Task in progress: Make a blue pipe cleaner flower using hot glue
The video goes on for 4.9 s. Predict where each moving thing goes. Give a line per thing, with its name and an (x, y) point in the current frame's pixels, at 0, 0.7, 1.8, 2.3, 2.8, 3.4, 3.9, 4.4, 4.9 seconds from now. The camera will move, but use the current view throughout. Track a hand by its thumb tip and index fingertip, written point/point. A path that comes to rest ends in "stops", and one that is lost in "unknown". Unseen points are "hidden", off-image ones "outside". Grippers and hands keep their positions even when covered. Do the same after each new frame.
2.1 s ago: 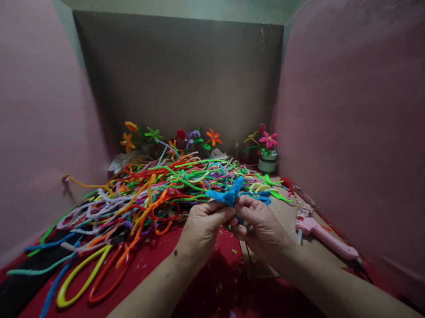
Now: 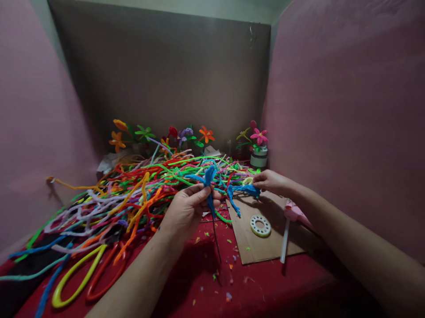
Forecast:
blue pipe cleaner flower on wire stem: (207, 180) (208, 181) (224, 194) (225, 194) (214, 183) (194, 175) (198, 178) stops
pink hot glue gun: (297, 214) (297, 214) (297, 214) (298, 212) (278, 203) (241, 186) stops
blue pipe cleaner petal: (250, 189) (249, 181) (241, 187) (242, 187) (227, 175) (206, 165) (210, 169) stops
left hand: (212, 188)/(212, 189) (214, 190)/(212, 189) (228, 204)/(225, 204) (228, 204)/(226, 205) (217, 193)/(215, 193) (199, 182)/(198, 183) (204, 185)/(203, 186) stops
right hand: (252, 187)/(255, 191) (250, 177)/(255, 177) (268, 188)/(264, 186) (302, 219)/(297, 207) unknown

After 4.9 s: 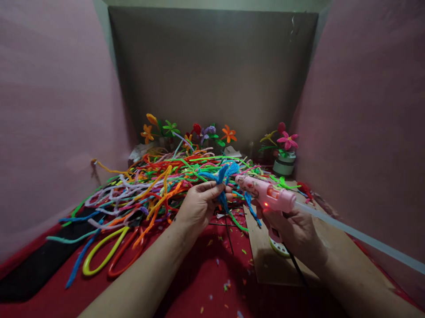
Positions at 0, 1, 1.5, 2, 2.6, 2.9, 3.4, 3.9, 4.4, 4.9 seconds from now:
blue pipe cleaner flower on wire stem: (220, 177) (218, 175) (221, 173) (229, 180) (236, 188) (242, 192) (251, 202) (244, 192) (241, 188) (253, 201)
pink hot glue gun: (269, 196) (266, 200) (319, 229) (336, 246) (413, 283) stops
blue pipe cleaner petal: (232, 169) (232, 167) (236, 166) (247, 171) (259, 179) (289, 174) (301, 173) (297, 167) (291, 170) (286, 177)
left hand: (225, 185)/(224, 187) (223, 184)/(222, 185) (225, 185)/(224, 184) (233, 192)/(233, 192) (242, 202)/(242, 202) (247, 205)/(252, 202) (255, 217)/(264, 224) (247, 207)/(253, 211) (245, 199)/(248, 206) (244, 207)/(246, 211)
right hand: (262, 210)/(261, 222) (260, 213)/(261, 220) (326, 243)/(316, 226) (314, 238)/(306, 229) (245, 199)/(247, 200) (268, 190)/(274, 191) (284, 186)/(287, 189) (278, 183)/(283, 185) (274, 185)/(276, 190) (269, 197)/(270, 199)

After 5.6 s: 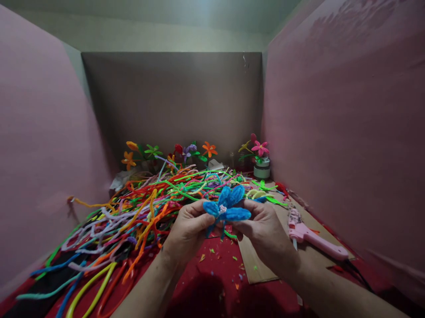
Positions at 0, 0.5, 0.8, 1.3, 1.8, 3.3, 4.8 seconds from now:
blue pipe cleaner petal: (236, 195) (239, 196) (238, 201) (240, 205) (241, 206) (233, 193) (243, 204)
left hand: (217, 217)/(217, 217) (212, 213)/(214, 213) (215, 216)/(214, 217) (220, 217)/(220, 217) (223, 219)/(224, 221) (222, 216)/(226, 213) (229, 215)/(229, 211)
right hand: (227, 222)/(227, 222) (224, 216)/(228, 219) (221, 222)/(228, 225) (222, 223)/(225, 225) (224, 220)/(226, 225) (222, 216)/(225, 213) (227, 217)/(226, 213)

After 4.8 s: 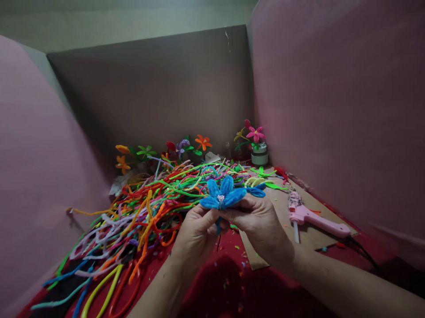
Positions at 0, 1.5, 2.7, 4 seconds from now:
blue pipe cleaner flower on wire stem: (221, 197) (199, 182) (203, 184) (222, 195)
blue pipe cleaner petal: (256, 192) (256, 192) (252, 189) (230, 195)
left hand: (222, 209)/(222, 204) (200, 194)/(202, 200) (204, 194)/(208, 200) (223, 204)/(228, 207)
right hand: (219, 212)/(217, 207) (259, 189)/(256, 188) (263, 184)/(257, 183) (239, 195)/(241, 195)

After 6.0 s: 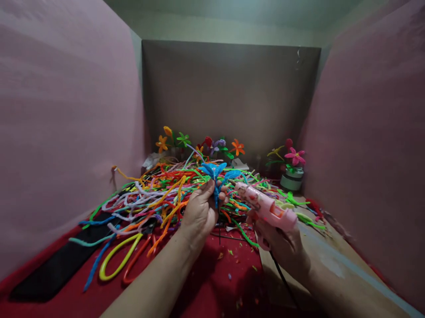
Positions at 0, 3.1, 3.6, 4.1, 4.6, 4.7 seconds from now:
blue pipe cleaner flower on wire stem: (214, 171) (220, 177) (220, 177) (216, 174) (225, 175) (225, 177)
pink hot glue gun: hidden hidden hidden (267, 217) (341, 252) (341, 257)
blue pipe cleaner petal: (232, 175) (237, 181) (237, 180) (234, 178) (242, 181) (243, 183)
left hand: (218, 179)/(217, 183) (226, 183)/(223, 186) (225, 184)/(223, 186) (221, 181)/(221, 185) (226, 184)/(226, 188) (227, 185)/(229, 189)

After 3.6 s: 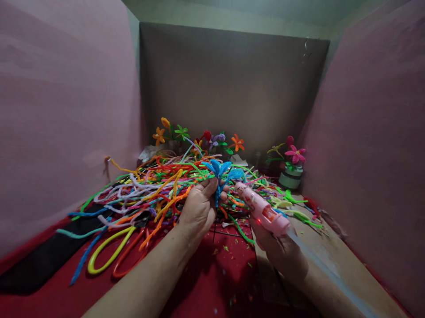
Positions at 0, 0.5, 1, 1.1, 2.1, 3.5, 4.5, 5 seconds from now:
blue pipe cleaner flower on wire stem: (218, 170) (213, 168) (223, 169) (223, 171) (238, 179) (249, 185) (255, 190) (257, 190)
pink hot glue gun: hidden (266, 214) (337, 251) (337, 257) (359, 268) stops
blue pipe cleaner petal: (236, 175) (232, 172) (241, 176) (241, 178) (262, 189) (264, 192) (266, 191) (269, 190)
left hand: (223, 178)/(221, 181) (218, 176)/(219, 180) (223, 178)/(224, 183) (224, 180)/(226, 184) (236, 190)/(241, 195) (245, 196)/(247, 202) (254, 205)/(250, 209) (255, 204)/(256, 216)

